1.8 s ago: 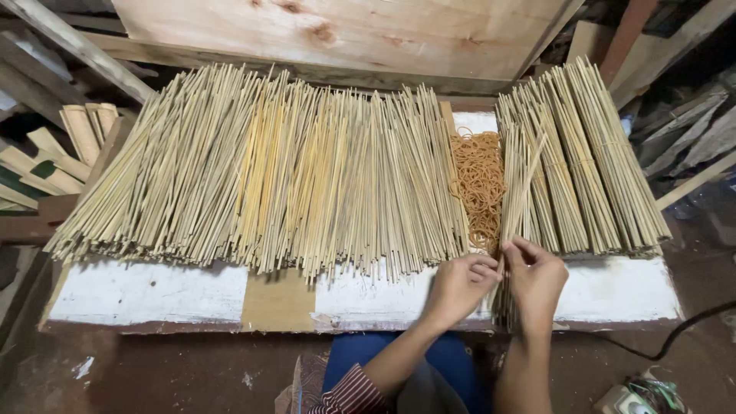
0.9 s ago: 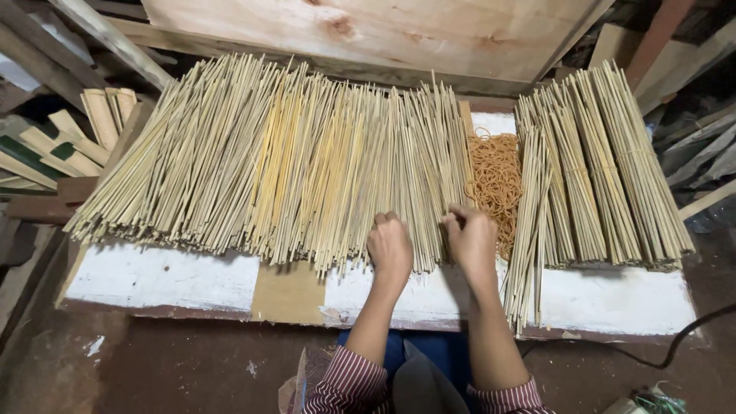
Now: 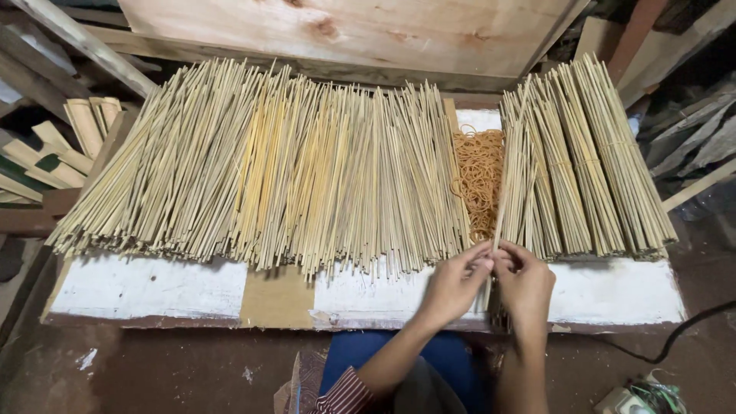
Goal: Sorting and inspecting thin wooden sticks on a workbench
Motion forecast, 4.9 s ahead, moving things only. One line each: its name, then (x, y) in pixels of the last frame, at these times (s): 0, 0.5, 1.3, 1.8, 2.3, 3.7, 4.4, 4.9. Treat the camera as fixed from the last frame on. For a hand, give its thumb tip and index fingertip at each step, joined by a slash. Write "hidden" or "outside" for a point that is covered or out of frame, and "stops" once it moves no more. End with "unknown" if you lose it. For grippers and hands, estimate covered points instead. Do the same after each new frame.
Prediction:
few thin wooden sticks: hidden hidden (391, 183) (397, 185) (468, 168) hidden hidden hidden
left hand: (476, 259)/(479, 240) (386, 236)/(387, 227) (387, 233)/(388, 229) (390, 224)/(393, 221) (449, 254)/(451, 236) (478, 279)/(482, 256) (388, 244)/(386, 236) (391, 250)/(388, 236)
right hand: (492, 261)/(498, 246) (400, 241)/(404, 231) (392, 238)/(399, 226) (391, 235)/(398, 225) (456, 235)/(465, 220) (482, 245)/(492, 230) (399, 233)/(399, 224) (385, 232)/(398, 223)

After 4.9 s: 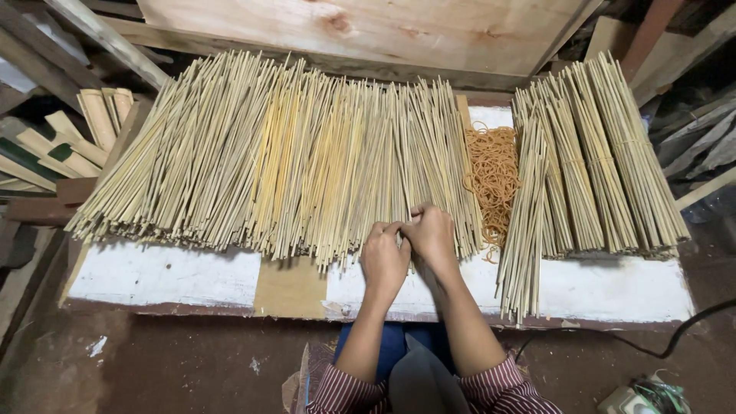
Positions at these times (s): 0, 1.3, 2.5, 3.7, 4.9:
left hand: (404, 243)/(401, 229) (398, 239)/(396, 229) (508, 278)/(506, 263) (401, 239)/(399, 230) (456, 260)/(439, 241)
right hand: (398, 225)/(410, 217) (408, 235)/(411, 226) (509, 256)/(531, 243) (417, 234)/(419, 225) (440, 239)/(439, 226)

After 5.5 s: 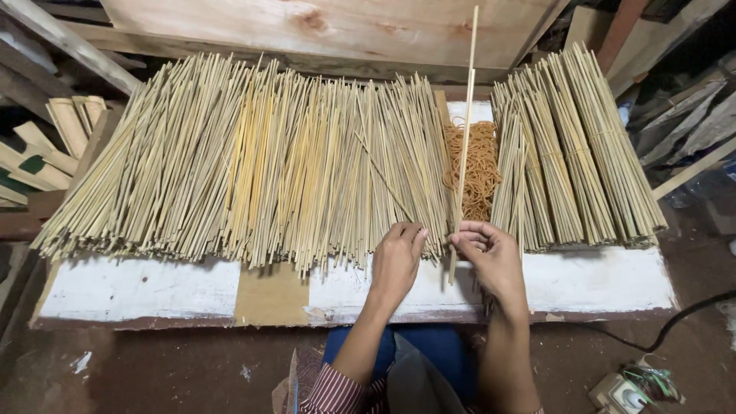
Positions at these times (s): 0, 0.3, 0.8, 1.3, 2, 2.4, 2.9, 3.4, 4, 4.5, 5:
few thin wooden sticks: (463, 161) (459, 162) (520, 188) hidden hidden hidden hidden hidden hidden hidden hidden
left hand: (427, 233)/(424, 228) (397, 235)/(396, 226) (481, 274)/(486, 258) (382, 221)/(375, 217) (444, 251)/(449, 232) (428, 247)/(435, 240) (387, 240)/(387, 237) (380, 241)/(381, 234) (486, 255)/(493, 244) (381, 236)/(383, 228) (394, 242)/(400, 233)
right hand: (451, 240)/(456, 223) (451, 245)/(456, 229) (497, 238)/(518, 228) (383, 226)/(387, 227) (454, 260)/(453, 242) (450, 249)/(453, 241) (397, 241)/(397, 234) (396, 241)/(395, 234) (492, 249)/(509, 233) (393, 230)/(395, 221) (401, 236)/(400, 227)

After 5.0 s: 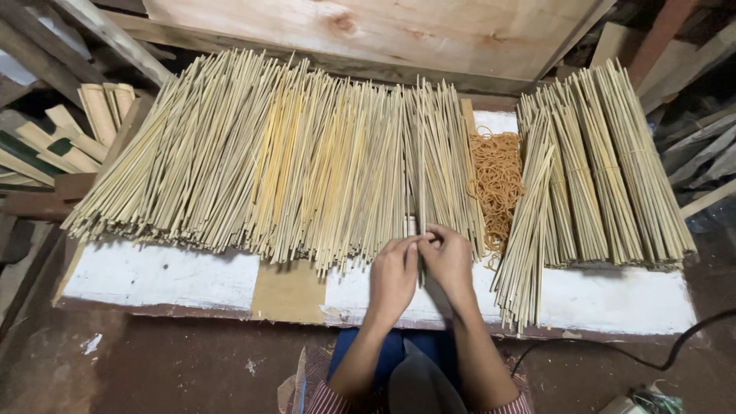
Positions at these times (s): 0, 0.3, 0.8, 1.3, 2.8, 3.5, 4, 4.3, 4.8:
left hand: (415, 246)/(421, 238) (502, 284)/(508, 261) (400, 242)/(402, 230) (402, 254)/(400, 236) (404, 259)/(401, 246) (461, 266)/(464, 255) (394, 248)/(397, 238) (394, 253)/(395, 241) (508, 292)/(508, 273)
right hand: (421, 241)/(420, 231) (515, 251)/(519, 244) (412, 232)/(414, 226) (417, 235)/(417, 225) (412, 233)/(413, 226) (482, 244)/(487, 234) (406, 234)/(402, 226) (408, 242)/(408, 240) (524, 250)/(539, 239)

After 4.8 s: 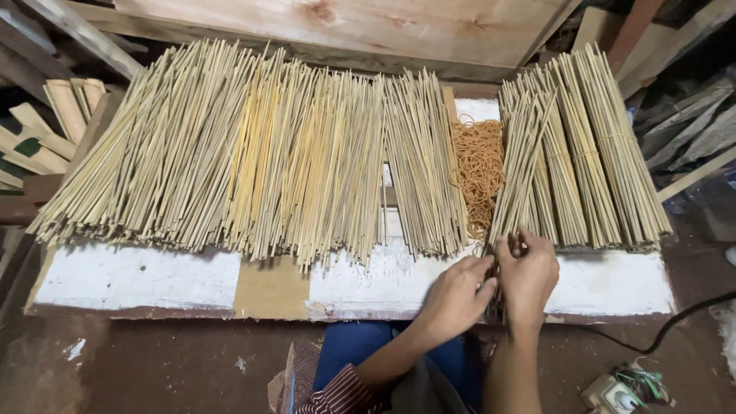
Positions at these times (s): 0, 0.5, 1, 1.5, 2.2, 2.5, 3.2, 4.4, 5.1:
left hand: (493, 281)/(493, 262) (374, 229)/(378, 221) (378, 233)/(379, 219) (382, 235)/(379, 215) (489, 274)/(502, 253) (398, 241)/(402, 232) (376, 243)/(377, 230) (380, 238)/(382, 231) (410, 247)/(417, 231)
right hand: (508, 239)/(522, 226) (385, 221)/(389, 201) (394, 225)/(396, 218) (400, 240)/(408, 220) (505, 245)/(528, 233) (406, 239)/(404, 231) (398, 247)/(401, 230) (389, 232)/(386, 224) (419, 253)/(422, 233)

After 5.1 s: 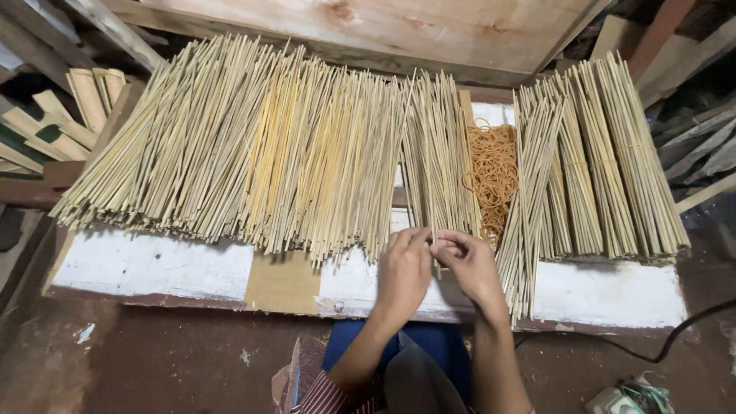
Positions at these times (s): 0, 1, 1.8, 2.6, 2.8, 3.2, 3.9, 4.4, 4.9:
bundle of thin wooden sticks: (527, 209) (527, 209) (534, 212) (534, 217) (531, 217) (548, 219) (556, 207) (541, 175) (462, 162)
left hand: (424, 248)/(431, 233) (389, 243)/(391, 232) (534, 279)/(501, 248) (544, 237)/(532, 265) (520, 239)/(534, 269) (519, 261)/(502, 240) (509, 183)/(499, 162) (579, 199)/(565, 183) (481, 231)/(466, 204)
right hand: (433, 255)/(436, 235) (392, 231)/(397, 215) (549, 252)/(553, 258) (530, 237)/(513, 258) (517, 254)/(523, 257) (530, 265)/(537, 267) (548, 274)/(547, 264) (469, 286)/(478, 256) (394, 274)/(414, 232)

